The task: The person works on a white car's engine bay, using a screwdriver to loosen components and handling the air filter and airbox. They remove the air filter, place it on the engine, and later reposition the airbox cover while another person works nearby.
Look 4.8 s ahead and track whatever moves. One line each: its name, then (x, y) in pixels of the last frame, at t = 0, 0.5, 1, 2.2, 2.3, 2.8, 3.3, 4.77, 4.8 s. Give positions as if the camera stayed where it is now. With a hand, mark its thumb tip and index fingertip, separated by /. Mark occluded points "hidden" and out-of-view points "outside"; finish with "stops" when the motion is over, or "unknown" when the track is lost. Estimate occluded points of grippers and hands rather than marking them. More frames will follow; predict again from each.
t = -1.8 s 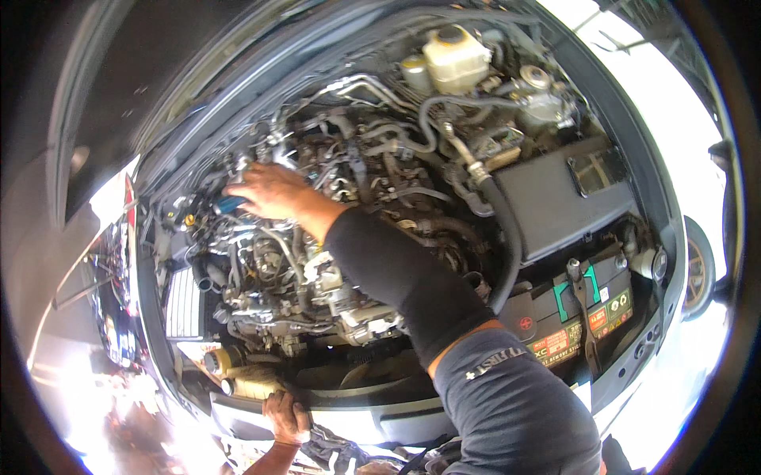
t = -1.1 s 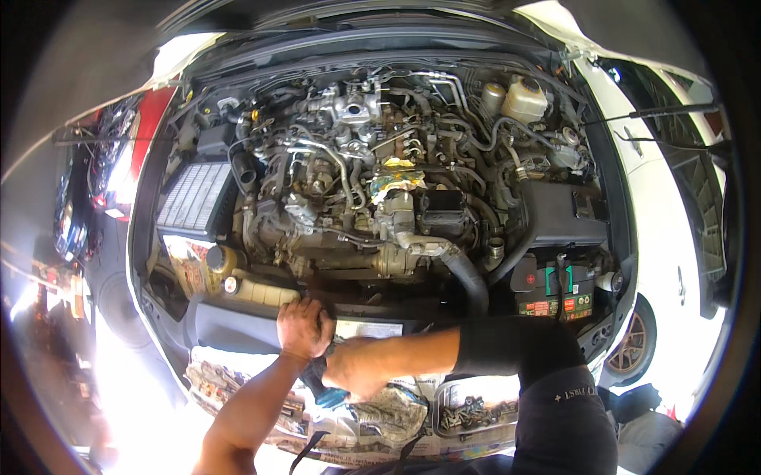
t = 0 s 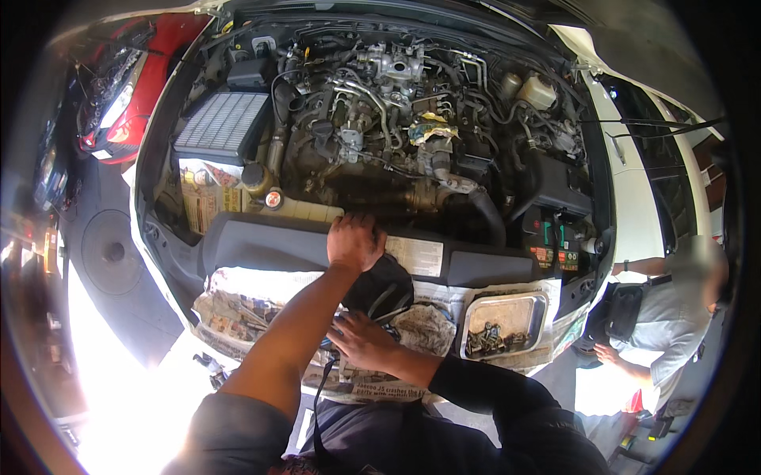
blue-handled screwdriver: (334, 340) (345, 331) (345, 331) (345, 331) (345, 331) (328, 330) (343, 295) (344, 323) (344, 323)
left hand: (377, 229)/(369, 227) (329, 239)/(324, 223) (280, 404)/(269, 395) (310, 426)/(309, 419) (310, 438)/(307, 434) (302, 440)/(298, 437) (284, 436)/(282, 431) (228, 392)/(230, 388) (225, 387)/(228, 382)
right hand: (339, 348)/(329, 330) (381, 374)/(381, 351) (396, 375)/(393, 362) (403, 377)/(403, 366) (402, 376)/(402, 365) (338, 334)/(327, 317) (358, 313)/(356, 290) (328, 330)/(336, 324) (327, 329)/(336, 325)

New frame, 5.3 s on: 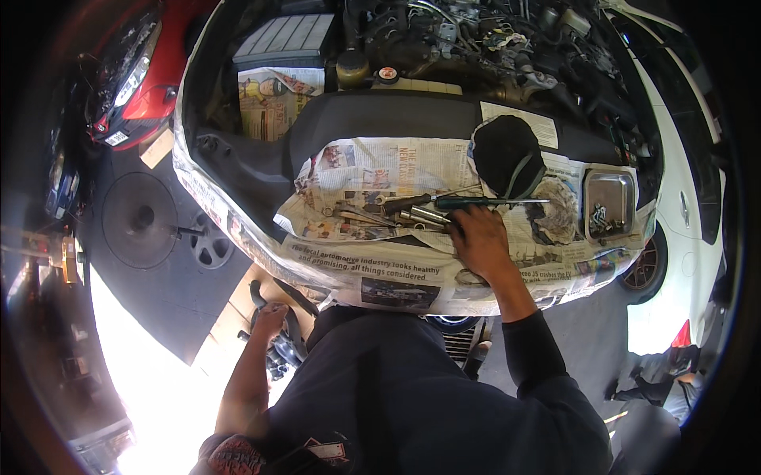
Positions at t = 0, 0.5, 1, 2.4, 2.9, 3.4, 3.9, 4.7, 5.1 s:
ratchet wrench: (414, 202) (484, 192) (570, 226) (548, 222) (606, 233) (600, 220) (590, 218) (376, 172) (408, 44)
socket with extension bar: (430, 216) hidden hidden hidden hidden hidden hidden (342, 164) (284, 196)
left hand: (284, 307)/(283, 307) (284, 350)/(284, 352) (275, 315)/(277, 317) (284, 317)/(285, 314) (282, 313)/(282, 312) (287, 316)/(291, 317) (292, 320)/(293, 321) (342, 192)/(334, 164) (281, 198)/(295, 209)
right hand: (452, 229)/(455, 216) (490, 195)/(495, 183) (561, 224)/(564, 217) (538, 225)/(549, 225) (604, 236)/(610, 236) (600, 215)/(609, 221) (585, 218)/(596, 222) (372, 181)/(371, 161) (411, 43)/(416, 37)

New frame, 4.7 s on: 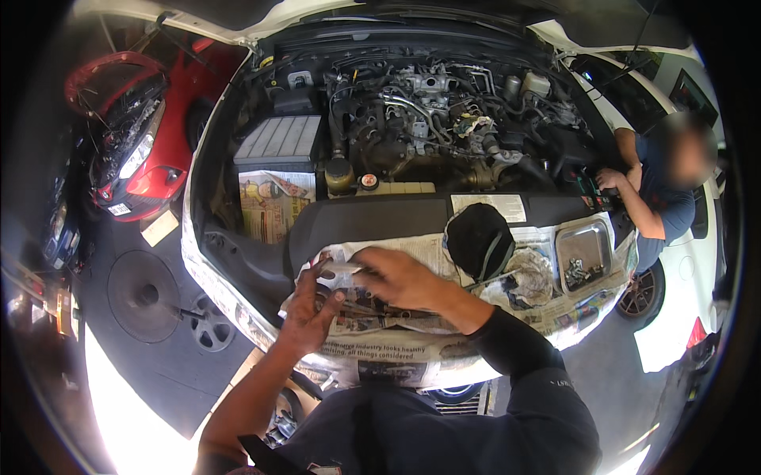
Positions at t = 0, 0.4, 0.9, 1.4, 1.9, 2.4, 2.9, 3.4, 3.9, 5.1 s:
ratchet wrench: (364, 271) (387, 144) (463, 112) (463, 109) (469, 73) (341, 268) (228, 304) (192, 274) (159, 216) (177, 134)
socket with extension bar: (334, 268) (282, 304) (288, 333) (296, 327) (301, 306) (274, 291) (209, 280) (176, 262) (163, 184) (189, 112)
left hand: (336, 291)/(328, 267) (284, 295)/(297, 304) (289, 325)/(293, 323) (303, 320)/(309, 317) (313, 305)/(316, 302) (266, 283)/(286, 288) (198, 265)/(215, 273) (176, 253)/(183, 259) (162, 190)/(173, 195) (182, 120)/(187, 129)
right hand: (360, 280)/(358, 263) (388, 148)/(391, 140) (458, 124)/(461, 117) (462, 121)/(462, 109) (469, 50)/(477, 51) (324, 222)/(307, 233) (228, 289)/(227, 280) (189, 276)/(191, 261) (158, 204)/(166, 192) (253, 136)/(275, 134)

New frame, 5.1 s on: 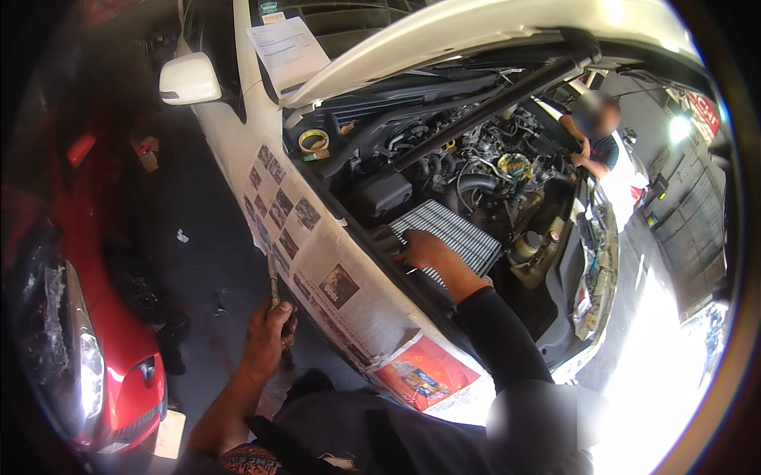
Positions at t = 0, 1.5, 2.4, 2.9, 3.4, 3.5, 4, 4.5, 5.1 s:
ratchet wrench: (287, 336) (221, 232) (225, 232) (226, 235) (224, 236) (221, 239) (221, 239) (224, 232) (368, 167)
socket with extension bar: (272, 280) (229, 195) (236, 195) (241, 197) (235, 199) (232, 201) (238, 198) (238, 194) (373, 153)
black plastic cover: hidden (350, 149) (322, 151) (310, 145) (325, 132) (344, 123) (355, 102) hidden hidden
left hand: (284, 303)/(293, 315) (228, 216)/(229, 222) (233, 218)/(233, 225) (240, 220)/(240, 226) (231, 221)/(233, 226) (227, 219)/(228, 224) (229, 227)/(230, 226) (233, 212)/(230, 220) (348, 173)/(358, 171)
right hand: (391, 260)/(410, 243) (357, 132)/(361, 136) (326, 141)/(337, 139) (316, 168)/(326, 137) (327, 152)/(338, 131) (344, 141)/(349, 128) (350, 100)/(376, 90) (339, 116)/(355, 91) (384, 163)/(383, 158)

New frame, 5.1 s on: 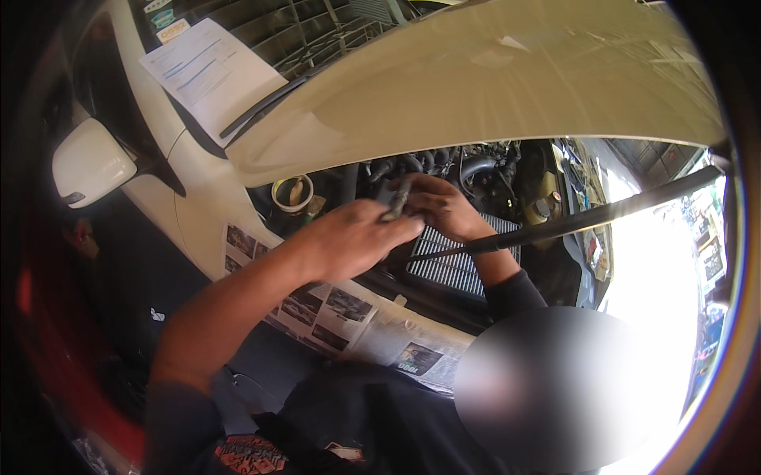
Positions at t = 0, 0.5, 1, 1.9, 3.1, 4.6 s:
ratchet wrench: (401, 218) (438, 222) hidden hidden hidden hidden
socket with extension bar: (401, 197) (449, 192) hidden hidden hidden hidden
left hand: (393, 246)/(403, 237) (470, 148)/(473, 164) (403, 178)/(400, 175) (402, 214)/(403, 208) (399, 216)/(396, 209) (396, 204)/(388, 190)
right hand: (411, 200)/(400, 190) (463, 181)/(437, 188) (457, 193)/(455, 181) (445, 120)/(444, 115) (441, 125)/(438, 118) (411, 101)/(415, 92)

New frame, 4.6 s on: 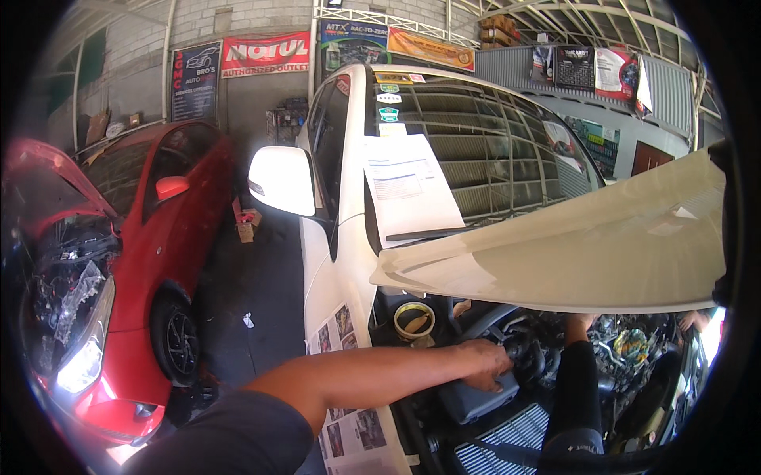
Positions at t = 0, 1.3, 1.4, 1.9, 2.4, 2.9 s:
left hand: (496, 387)/(499, 370) (500, 454)/(511, 432) outside (563, 383)/(562, 371) (544, 314)/(540, 309) (542, 307)/(530, 301)
right hand: (572, 296)/(579, 286) (559, 304)/(561, 302) (558, 305)/(560, 303) (560, 305)/(562, 301) (562, 300)/(568, 296) (559, 304)/(565, 291)

